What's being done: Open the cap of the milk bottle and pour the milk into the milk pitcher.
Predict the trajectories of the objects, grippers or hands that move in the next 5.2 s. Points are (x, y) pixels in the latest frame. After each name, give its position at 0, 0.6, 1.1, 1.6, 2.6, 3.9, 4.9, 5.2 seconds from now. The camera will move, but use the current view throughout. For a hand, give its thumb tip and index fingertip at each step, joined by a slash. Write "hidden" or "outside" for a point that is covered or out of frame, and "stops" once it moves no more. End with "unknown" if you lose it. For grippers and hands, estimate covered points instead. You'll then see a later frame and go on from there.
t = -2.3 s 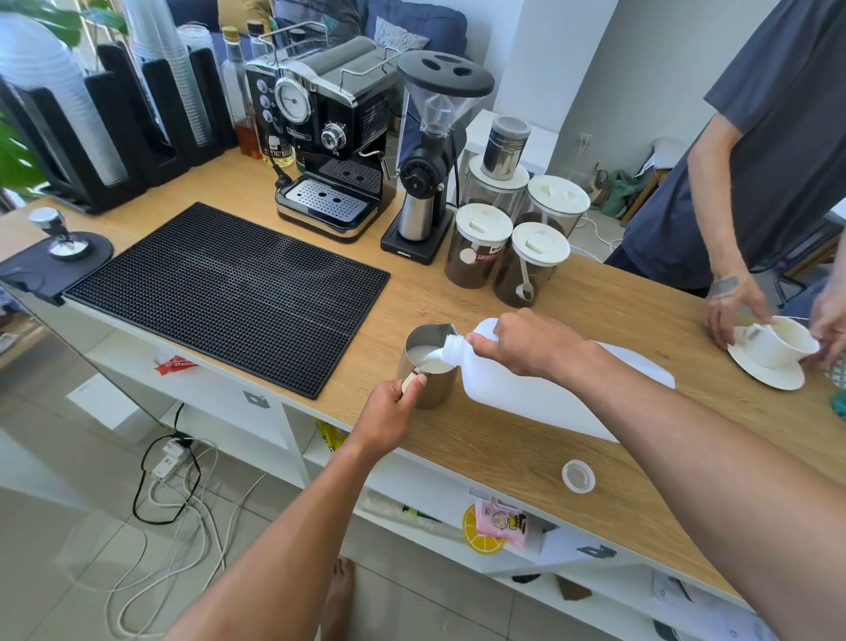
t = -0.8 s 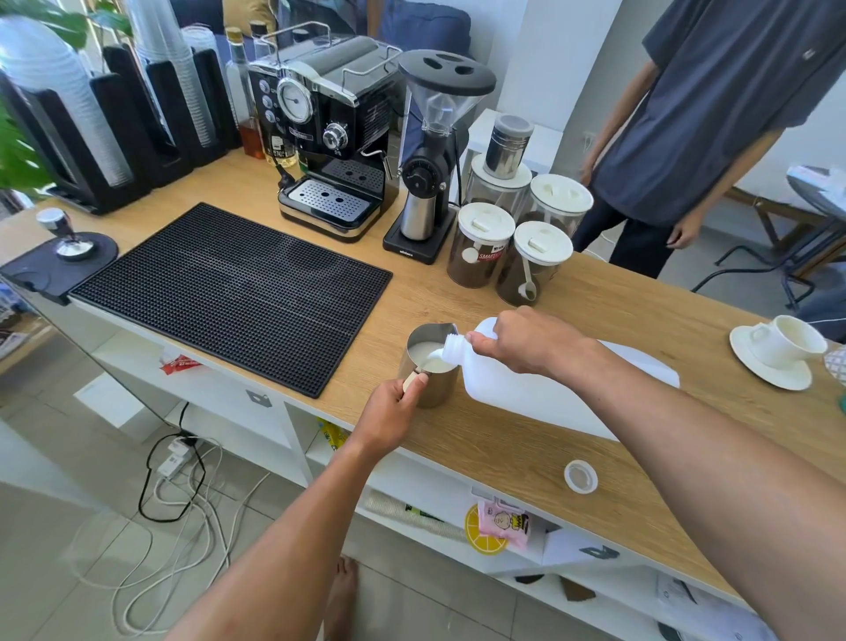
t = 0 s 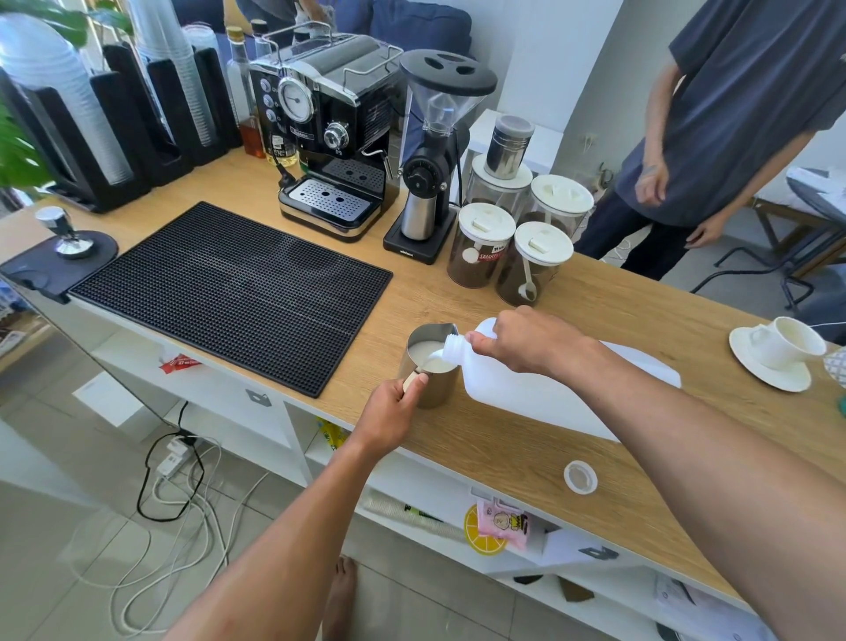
white plastic milk bottle: (563, 386) (562, 386) (562, 387) (561, 389) (561, 390) (562, 387) (542, 398) (544, 403)
right hand: (469, 329)/(518, 349) (470, 331)/(519, 348) (470, 330)/(518, 348) (469, 330)/(518, 349) (470, 330)/(517, 350) (467, 329)/(515, 350) (476, 329)/(522, 358) (493, 317)/(527, 352)

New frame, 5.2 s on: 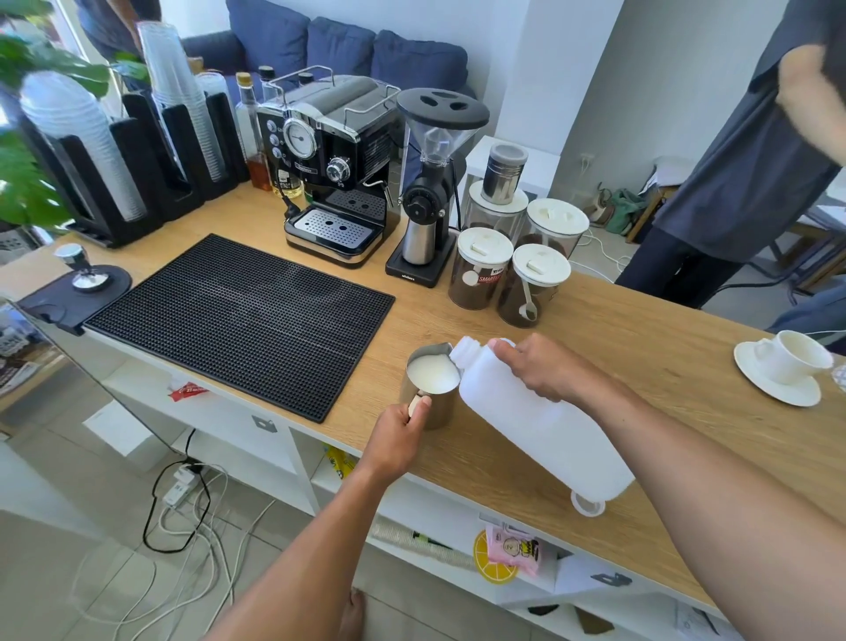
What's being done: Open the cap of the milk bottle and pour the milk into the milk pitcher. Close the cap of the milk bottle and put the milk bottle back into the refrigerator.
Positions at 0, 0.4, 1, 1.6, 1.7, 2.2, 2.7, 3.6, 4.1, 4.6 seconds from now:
white plastic milk bottle: (545, 423) (544, 383) (532, 400) (539, 421) (539, 421) (551, 423) stops
white bottle cap: (587, 504) (587, 504) (587, 504) (591, 504) (591, 504) (595, 504) (591, 501) (633, 358) (596, 353) (592, 353)
left hand: (428, 398)/(407, 430) (429, 397)/(409, 428) (429, 396)/(413, 429) (430, 410)/(407, 387) (434, 408)/(402, 373) (578, 432)/(514, 341) (567, 431)/(516, 345) stops
right hand: (491, 338)/(526, 373) (527, 297)/(547, 342) (586, 346)/(572, 395) (604, 385)/(577, 426) (614, 388)/(574, 421) (596, 474)/(610, 472) (576, 499)/(585, 476) (595, 371)/(608, 297) (574, 362)/(549, 323) (562, 364)/(552, 336)

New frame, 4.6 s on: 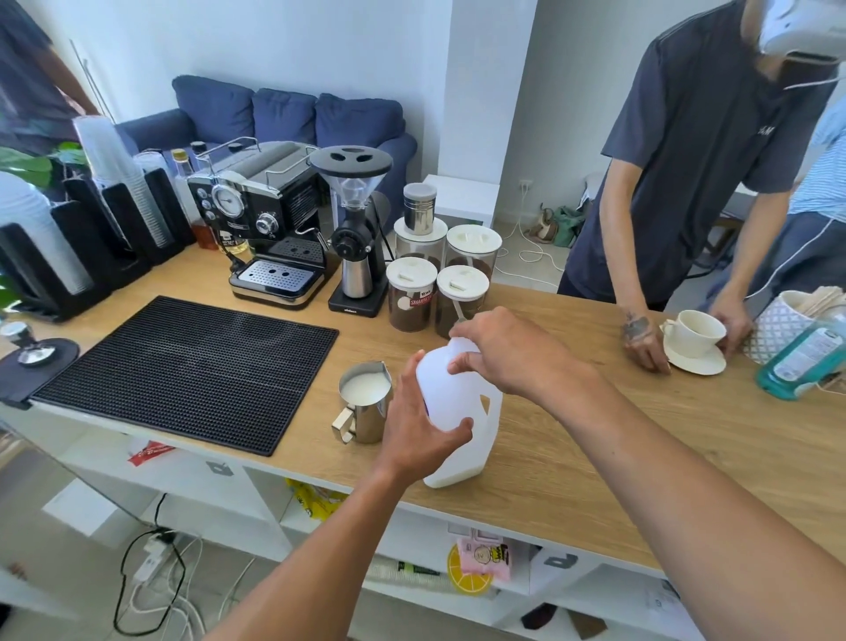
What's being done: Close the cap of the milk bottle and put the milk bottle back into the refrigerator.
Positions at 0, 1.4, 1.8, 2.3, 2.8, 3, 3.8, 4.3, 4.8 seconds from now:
white plastic milk bottle: (459, 411) (457, 415) (456, 413) (456, 415) (456, 418) (470, 417) (509, 409) stops
white bottle cap: (464, 346) (461, 353) (462, 348) (463, 351) (465, 353) (483, 352) (525, 347) stops
left hand: (474, 421)/(423, 352) (470, 423)/(424, 353) (469, 422)/(424, 352) (469, 427)/(424, 355) (468, 455)/(420, 383) (481, 451)/(438, 382) (502, 442)/(466, 383) (425, 462)/(420, 465) (380, 472)/(373, 481)
right hand: (452, 361)/(446, 339) (482, 367)/(434, 353) (439, 368)/(464, 341) (445, 364)/(472, 348) (489, 415)/(485, 376) (501, 421)/(501, 420) (536, 415)/(542, 423) (509, 483)/(512, 497) (424, 478)/(438, 498)

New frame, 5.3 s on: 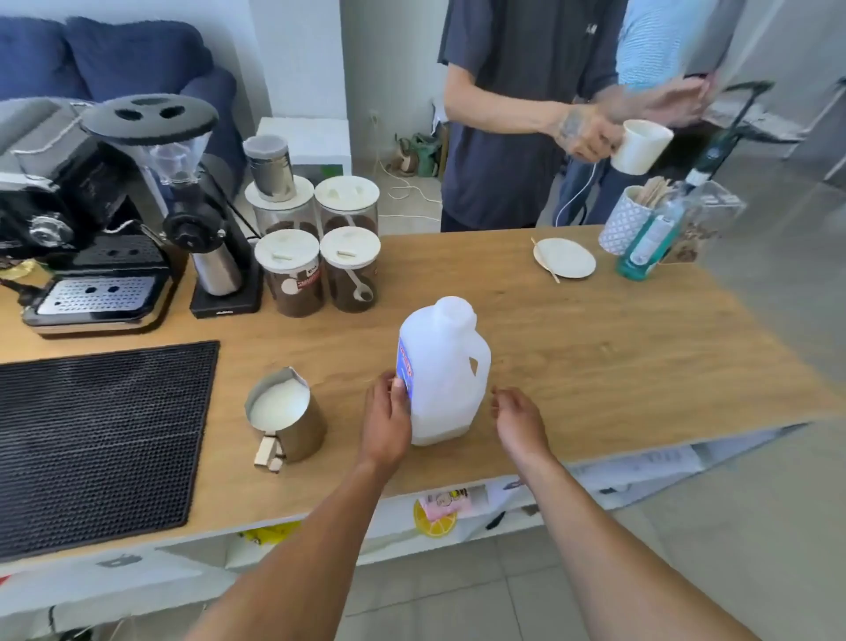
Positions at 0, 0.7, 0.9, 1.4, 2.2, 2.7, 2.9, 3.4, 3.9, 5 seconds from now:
white plastic milk bottle: (443, 373) (503, 386) (577, 429) outside hidden hidden hidden hidden hidden hidden
white bottle cap: (453, 311) (545, 320) (640, 360) outside hidden hidden hidden hidden hidden hidden
left hand: (399, 378)/(410, 378) (459, 361)/(474, 368) (569, 414)/(558, 387) outside unknown
right hand: (503, 394)/(488, 393) (529, 398)/(528, 405) (612, 440)/(604, 449) outside unknown

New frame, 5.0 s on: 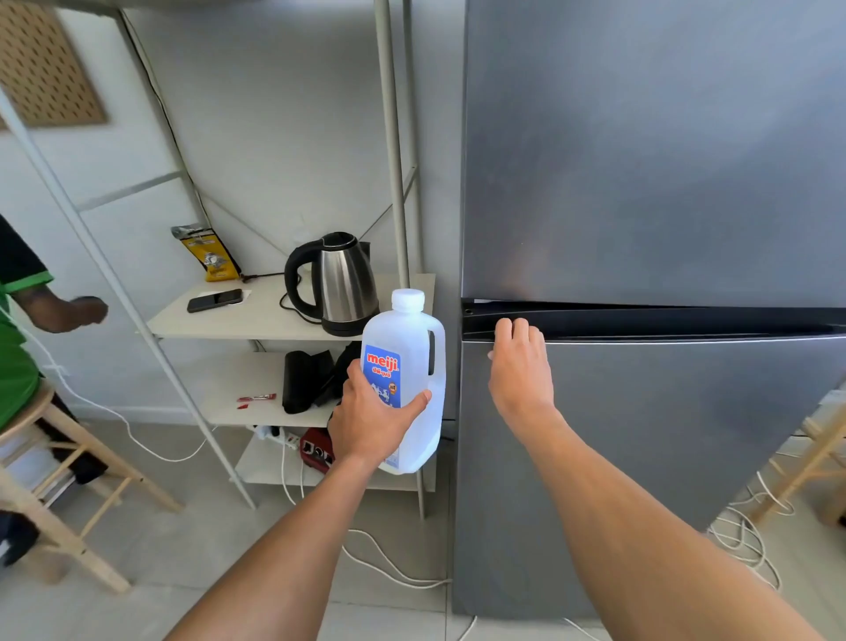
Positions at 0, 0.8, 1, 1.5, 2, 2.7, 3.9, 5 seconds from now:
white plastic milk bottle: (402, 386) (458, 517) (505, 585) outside outside outside (651, 640) outside
white bottle cap: (407, 299) (473, 387) (523, 440) (792, 590) outside outside (638, 620) hidden
grey lower refrigerator door: (628, 463) (699, 595) outside outside outside outside stops
left hand: (425, 391)/(366, 368) (496, 532)/(406, 486) (549, 605)/(449, 546) outside outside outside outside/(624, 625) outside
right hand: (504, 357)/(498, 339) (622, 523)/(660, 536) outside/(790, 585) outside outside outside outside/(723, 613) outside/(726, 628)

